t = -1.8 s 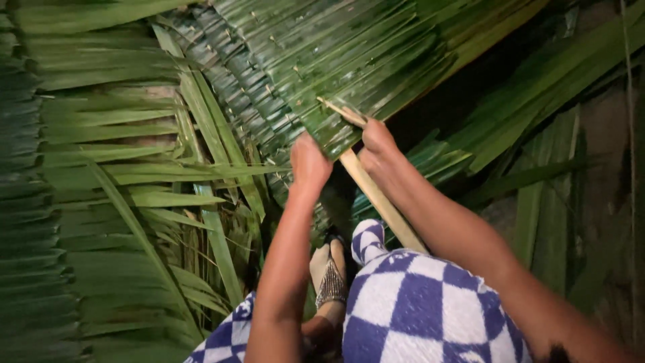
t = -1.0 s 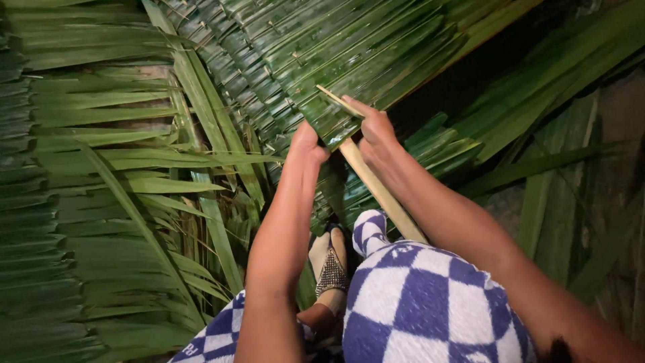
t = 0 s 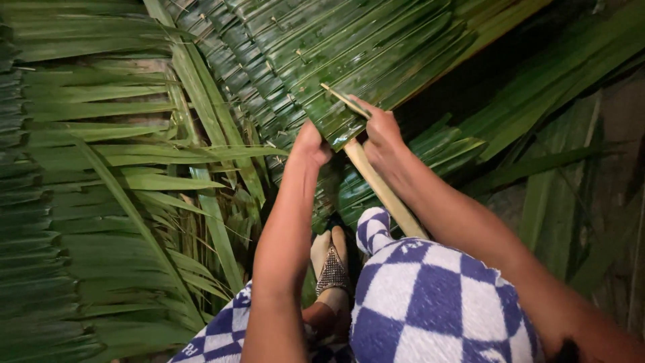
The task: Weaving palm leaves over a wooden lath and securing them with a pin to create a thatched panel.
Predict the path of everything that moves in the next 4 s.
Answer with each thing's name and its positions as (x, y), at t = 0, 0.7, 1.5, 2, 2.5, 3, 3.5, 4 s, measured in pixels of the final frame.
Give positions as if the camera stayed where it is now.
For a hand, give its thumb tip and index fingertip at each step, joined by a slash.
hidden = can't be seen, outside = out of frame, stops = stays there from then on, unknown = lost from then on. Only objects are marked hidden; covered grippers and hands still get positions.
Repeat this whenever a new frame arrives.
green palm thatch panel: (348, 50) (352, 45) (360, 16) (354, 21) (362, 24) (360, 35) outside outside
pale wooden lath: (383, 192) (383, 188) (390, 187) (391, 190) (395, 190) (406, 215) (401, 207) (381, 197)
thin stitching pin strip: (345, 101) (348, 97) (363, 112) (286, 56) (329, 78) (341, 108) (328, 60) (274, 39)
left hand: (309, 104)/(307, 100) (301, 114)/(300, 110) (333, 113)/(334, 118) (246, 10)/(249, 2) (322, 61)/(312, 63) (354, 120)/(361, 123) (352, 97)/(361, 114) (307, 77)/(325, 106)
right hand: (344, 98)/(349, 102) (347, 96)/(354, 103) (348, 100)/(354, 102) (351, 102)/(346, 105) (344, 98)/(353, 100) (346, 99)/(353, 108) (347, 99)/(345, 118) (337, 86)/(338, 104)

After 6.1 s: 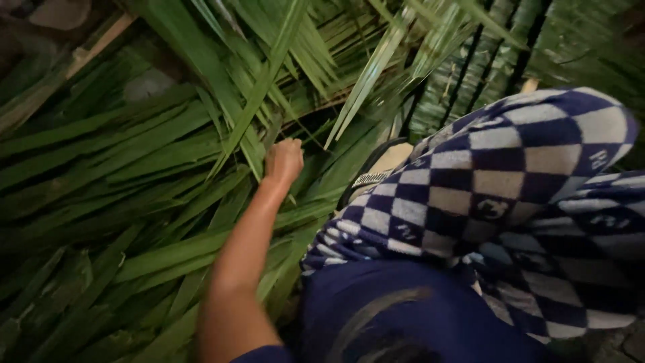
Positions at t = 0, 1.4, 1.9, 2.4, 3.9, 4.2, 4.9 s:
bunch of long palm leaves: (247, 141) (486, 64) (494, 67) (478, 80) (506, 44) (532, 30) (459, 66)
left hand: (304, 153)/(297, 147) (358, 61)/(368, 44) outside outside (494, 46)/(458, 31) (422, 36)/(408, 3) (33, 26)/(18, 28)
right hand: (581, 75)/(555, 73) outside (572, 2)/(543, 18) outside outside outside outside

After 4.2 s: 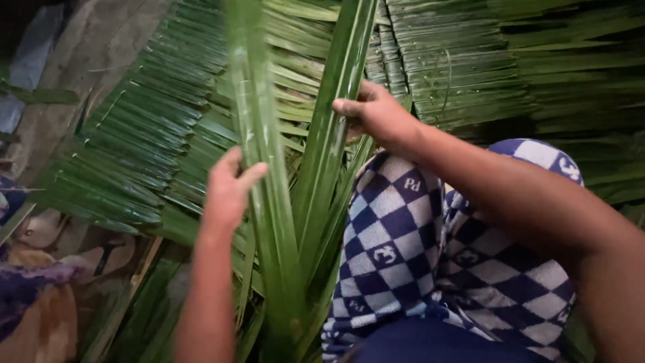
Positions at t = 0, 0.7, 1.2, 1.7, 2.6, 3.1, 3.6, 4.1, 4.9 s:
bunch of long palm leaves: (328, 141) (299, 174) (278, 198) (287, 175) (306, 152) (405, 111) (443, 177) (426, 172) (435, 168)
left hand: (268, 169)/(258, 154) (42, 253)/(31, 259) (190, 145)/(192, 145) (258, 161)/(256, 161) (284, 185)/(284, 171) (373, 132)/(357, 101) (424, 175)/(411, 171) (413, 165)/(400, 164) (417, 163)/(407, 161)
right hand: (330, 102)/(336, 104) (328, 93)/(324, 103) (296, 139)/(298, 146) (297, 135)/(306, 142) (325, 79)/(336, 79) (539, 48)/(534, 53) (490, 166)/(493, 183) (467, 162)/(466, 175) (451, 165)/(446, 175)

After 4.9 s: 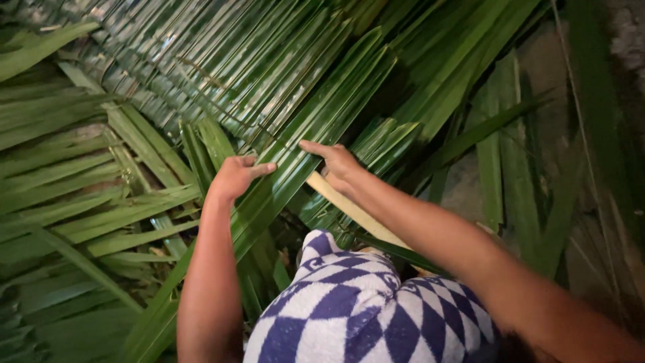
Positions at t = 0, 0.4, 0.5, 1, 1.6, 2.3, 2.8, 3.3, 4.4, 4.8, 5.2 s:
bunch of long palm leaves: (292, 156) (278, 166) (275, 169) (276, 171) (296, 152) (317, 112) (322, 101) (323, 110) (325, 104) (333, 107) (331, 110)
left hand: (269, 171)/(259, 172) (266, 172)/(242, 158) (285, 194)/(250, 171) (297, 173)/(261, 177) (280, 157)/(272, 160) (272, 154)/(274, 152) (276, 146)/(272, 148) (259, 148)/(264, 152) (267, 146)/(268, 150) (280, 170)/(290, 175) (297, 183)/(310, 191)
right hand: (302, 144)/(311, 148) (300, 148)/(312, 144) (297, 148)/(310, 145) (296, 148)/(307, 143) (307, 151)/(319, 159) (456, 23)/(436, 12) (294, 128)/(306, 131) (298, 129)/(314, 134) (293, 124)/(300, 127) (302, 123)/(315, 123) (308, 128)/(319, 127)

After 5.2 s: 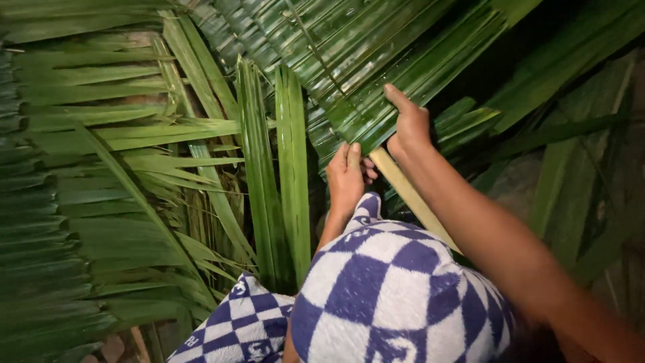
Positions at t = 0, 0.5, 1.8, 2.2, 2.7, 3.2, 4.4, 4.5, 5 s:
green palm thatch panel: (353, 35) (353, 35) (338, 54) (332, 51) (331, 56) (346, 25) (346, 9) (348, 11) (356, 21)
pale wooden lath: (411, 199) (411, 199) (374, 182) (371, 181) (368, 180) (379, 176) (385, 183) stops
thin stitching pin strip: (315, 52) (315, 52) (315, 52) (315, 52) (315, 52) (315, 52) (291, 22) (294, 29) (342, 90)
bunch of long palm leaves: (418, 76) (427, 84) (401, 96) (395, 94) (395, 93) (410, 69) (399, 72) (400, 74) (410, 70)
left hand: (354, 147)/(364, 160) (362, 154)/(366, 167) (323, 145)/(334, 154) (321, 145)/(331, 155) (317, 143)/(326, 151) (330, 89)/(306, 88) (289, 22)/(286, 23) (278, 14)/(279, 12) (332, 90)/(328, 91)
right hand: (385, 90)/(393, 92) (397, 101)/(399, 103) (361, 99)/(370, 99) (356, 99)/(367, 94) (362, 103)/(370, 101) (361, 85)/(371, 84) (357, 91)/(372, 108) (358, 92)/(358, 99) (354, 83)/(368, 84)

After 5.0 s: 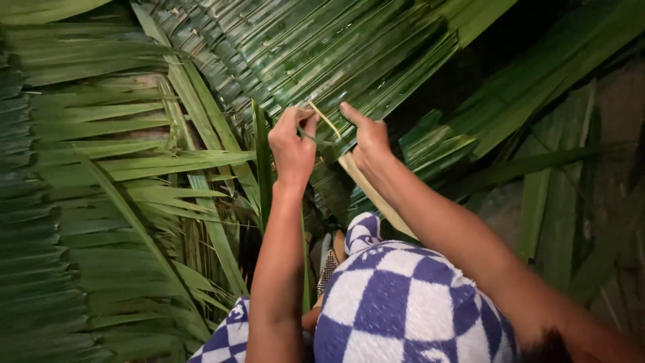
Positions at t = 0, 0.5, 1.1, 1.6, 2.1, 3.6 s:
pale wooden lath: (375, 198) (375, 198) (380, 200) (388, 201) (388, 199) (383, 196)
thin stitching pin strip: (324, 119) (350, 107) (346, 106) (338, 107) (334, 104) (331, 104)
left hand: (318, 114)/(314, 115) (324, 111)/(319, 112) (325, 108)/(315, 110) (324, 122)/(324, 120) (308, 115)/(316, 110) (304, 120)/(316, 108)

